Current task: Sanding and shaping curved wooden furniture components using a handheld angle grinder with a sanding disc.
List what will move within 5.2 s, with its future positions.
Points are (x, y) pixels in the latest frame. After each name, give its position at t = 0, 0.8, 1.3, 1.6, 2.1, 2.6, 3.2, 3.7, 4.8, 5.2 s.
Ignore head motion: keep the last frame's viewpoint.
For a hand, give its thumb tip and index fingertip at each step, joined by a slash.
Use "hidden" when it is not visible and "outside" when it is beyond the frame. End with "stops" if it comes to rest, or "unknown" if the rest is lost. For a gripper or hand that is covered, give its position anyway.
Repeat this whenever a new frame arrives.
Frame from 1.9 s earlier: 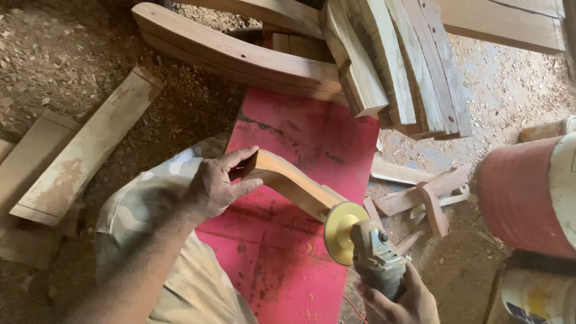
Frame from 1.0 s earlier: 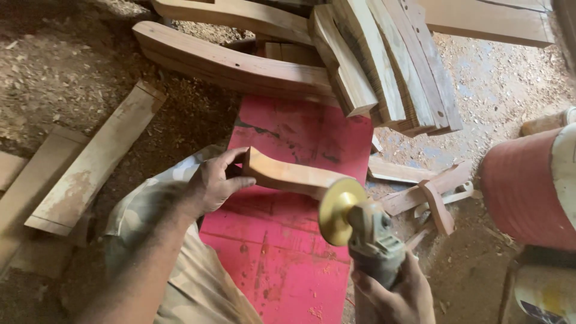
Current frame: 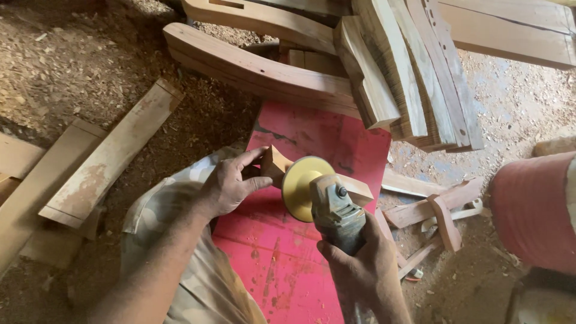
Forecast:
short curved wooden leg piece: (281, 167) (314, 184) (307, 188) (327, 198) (363, 219) (396, 245) (355, 209) (355, 208) (348, 204) (349, 206)
angle grinder with yellow sanding disc: (339, 221) (402, 250) (422, 273) (433, 299) outside outside (424, 317) (401, 298) (400, 292) (381, 285)
left hand: (269, 181)/(266, 148) (268, 185)/(265, 151) (260, 169)/(266, 167) (301, 194)/(299, 164) (347, 241)/(367, 203) (405, 259)/(396, 225) (361, 230)/(373, 210) (364, 231)/(375, 210) (356, 227)/(366, 206) (362, 226)/(368, 210)
right hand: (323, 243)/(344, 215) (390, 268)/(403, 249) (413, 286)/(418, 276) (426, 309)/(424, 294) outside outside (443, 320)/(409, 311) (420, 298)/(388, 290) (415, 292)/(386, 290) (394, 283)/(370, 288)

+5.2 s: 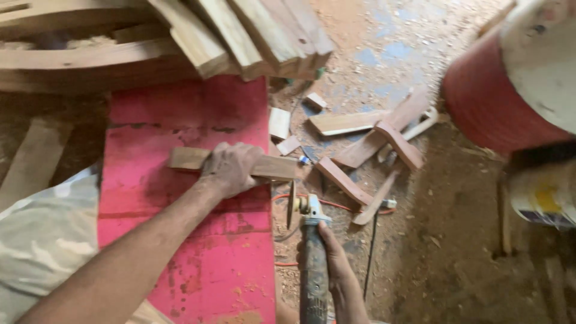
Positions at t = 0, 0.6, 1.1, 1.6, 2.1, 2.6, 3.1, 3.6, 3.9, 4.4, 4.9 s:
short curved wooden leg piece: (236, 164) (234, 162) (230, 165) (227, 165) (225, 164) (222, 163) (215, 168) (212, 169) (211, 171) (205, 163) (205, 169)
angle grinder with yellow sanding disc: (313, 230) (318, 229) (315, 224) (309, 234) (310, 227) (311, 243) (316, 234) (304, 229) (311, 247) (299, 215) (306, 248)
left hand: (262, 179)/(259, 160) (253, 178)/(254, 156) (251, 181)/(251, 162) (253, 182)/(252, 160) (250, 181)/(251, 158) (253, 181)/(250, 155) (240, 190)/(247, 153) (237, 191)/(247, 154) (238, 184)/(248, 153) (237, 186)/(240, 159) (235, 184)/(241, 155)
right hand: (324, 223)/(304, 237) (335, 224)/(305, 236) (331, 219)/(304, 226) (324, 226)/(298, 242) (322, 219)/(298, 229) (322, 238)/(300, 253) (328, 228)/(306, 238) (309, 223)/(298, 234) (319, 245)/(304, 259) (304, 209)/(296, 212) (312, 248)/(301, 251)

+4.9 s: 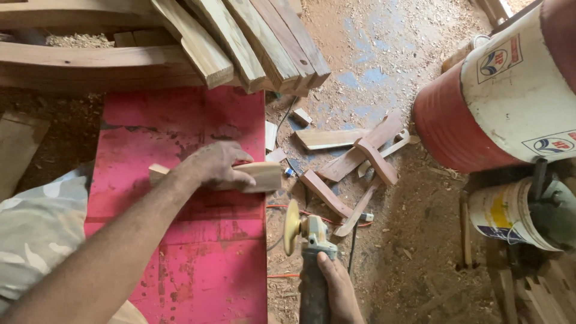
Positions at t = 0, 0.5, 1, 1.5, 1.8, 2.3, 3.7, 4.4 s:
short curved wooden leg piece: (219, 177) (221, 186) (221, 188) (220, 178) (221, 177) (219, 171) (195, 189) (197, 182)
angle grinder with yellow sanding disc: (316, 256) (312, 222) (318, 260) (316, 219) (316, 238) (344, 256) (338, 254) (296, 240)
left hand: (250, 193)/(253, 165) (241, 208)/(254, 173) (237, 205)/(253, 169) (241, 192)/(251, 166) (241, 192)/(251, 168) (264, 183)/(292, 175) (174, 197)/(159, 149) (158, 171)/(167, 165)
right hand: (323, 255)/(310, 259) (317, 217)/(306, 220) (325, 259)/(312, 262) (323, 213)/(310, 220) (320, 237)/(308, 235) (354, 254)/(331, 265) (333, 264)/(332, 247) (279, 266)/(308, 234)

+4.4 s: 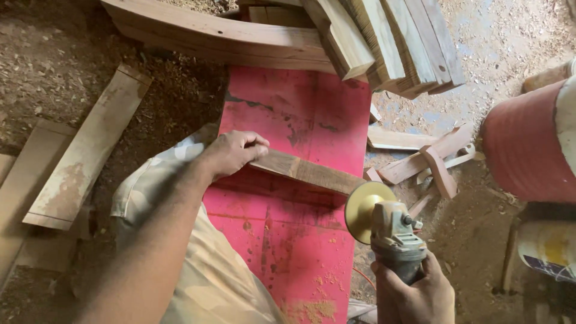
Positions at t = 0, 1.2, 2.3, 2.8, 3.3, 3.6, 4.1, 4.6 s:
short curved wooden leg piece: (297, 168) (291, 113) (284, 108) (285, 108) (282, 105) stops
angle grinder with yellow sanding disc: (396, 245) (439, 262) (345, 203) (358, 204) (353, 206) (349, 194) (352, 193) (352, 190)
left hand: (267, 152)/(267, 146) (303, 130)/(304, 101) (304, 132)/(297, 110) (303, 124)/(295, 106) stops
right hand: (379, 267)/(406, 241) (429, 302)/(443, 268) (324, 231)/(363, 181) (339, 231)/(376, 190) (334, 231)/(371, 185) (332, 222)/(369, 183) (332, 220)/(370, 183) (333, 216)/(365, 183)

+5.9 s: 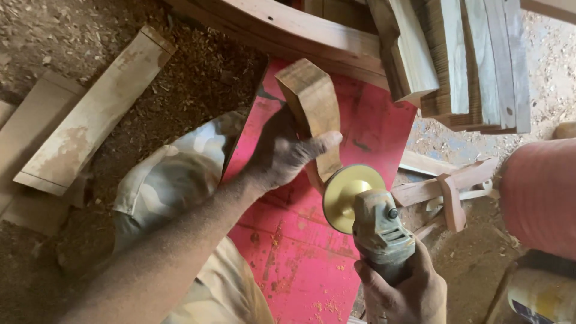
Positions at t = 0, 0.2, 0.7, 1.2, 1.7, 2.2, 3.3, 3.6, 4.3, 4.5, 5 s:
short curved wooden leg piece: (316, 121) (315, 120) (333, 120) (321, 116) (337, 120) (327, 114) (331, 119) (323, 118) (313, 119) (323, 116) (332, 122)
angle grinder with yellow sanding disc: (383, 236) (382, 240) (374, 242) (372, 245) (376, 243) (373, 243) (376, 241) (374, 244) (373, 251) (386, 248) (382, 241)
left hand: (335, 140)/(330, 115) (334, 133)/(329, 110) (352, 152)/(341, 122) (339, 132)/(331, 103) (357, 154)/(345, 124) (348, 137)/(337, 108) (352, 152)/(342, 124) (343, 140)/(335, 116) (325, 114)/(316, 92) (339, 130)/(332, 107) (351, 153)/(341, 126)
right hand: (361, 262)/(398, 232) (363, 265)/(393, 236) (352, 273)/(396, 223) (351, 274)/(386, 238) (356, 276)/(401, 226) (351, 274)/(393, 235) (353, 268)/(397, 227) (353, 271)/(386, 236) (354, 272)/(381, 241) (363, 273)/(393, 243) (361, 269)/(400, 231)

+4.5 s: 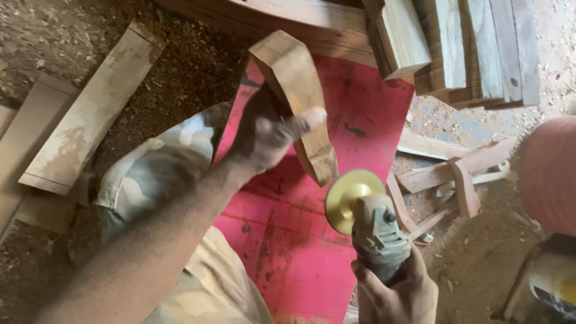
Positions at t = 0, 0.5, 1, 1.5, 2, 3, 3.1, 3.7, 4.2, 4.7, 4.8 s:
short curved wooden leg piece: (301, 103) (309, 108) (290, 101) (312, 108) (308, 107) (313, 110) (311, 111) (284, 101) (281, 102) (273, 101) (272, 101)
angle grinder with yellow sanding disc: (380, 238) (373, 230) (368, 236) (382, 234) (375, 229) (379, 228) (375, 226) (367, 229) (369, 237) (342, 210) (341, 208)
left hand: (317, 116)/(311, 93) (330, 140)/(321, 112) (307, 106)/(300, 82) (334, 141)/(325, 110) (329, 138)/(321, 112) (331, 148)/(324, 120) (330, 150)/(321, 121) (298, 108)/(290, 67) (278, 87)/(276, 62) (272, 91)/(268, 64) (271, 91)/(267, 64)
right hand: (356, 264)/(389, 233) (351, 260)/(392, 220) (347, 262)/(379, 228) (359, 264)/(394, 230) (353, 259)/(390, 224) (357, 260)/(394, 222) (351, 255)/(395, 216) (346, 256)/(378, 225) (349, 262)/(381, 229) (322, 242)/(360, 206) (319, 241)/(357, 203)

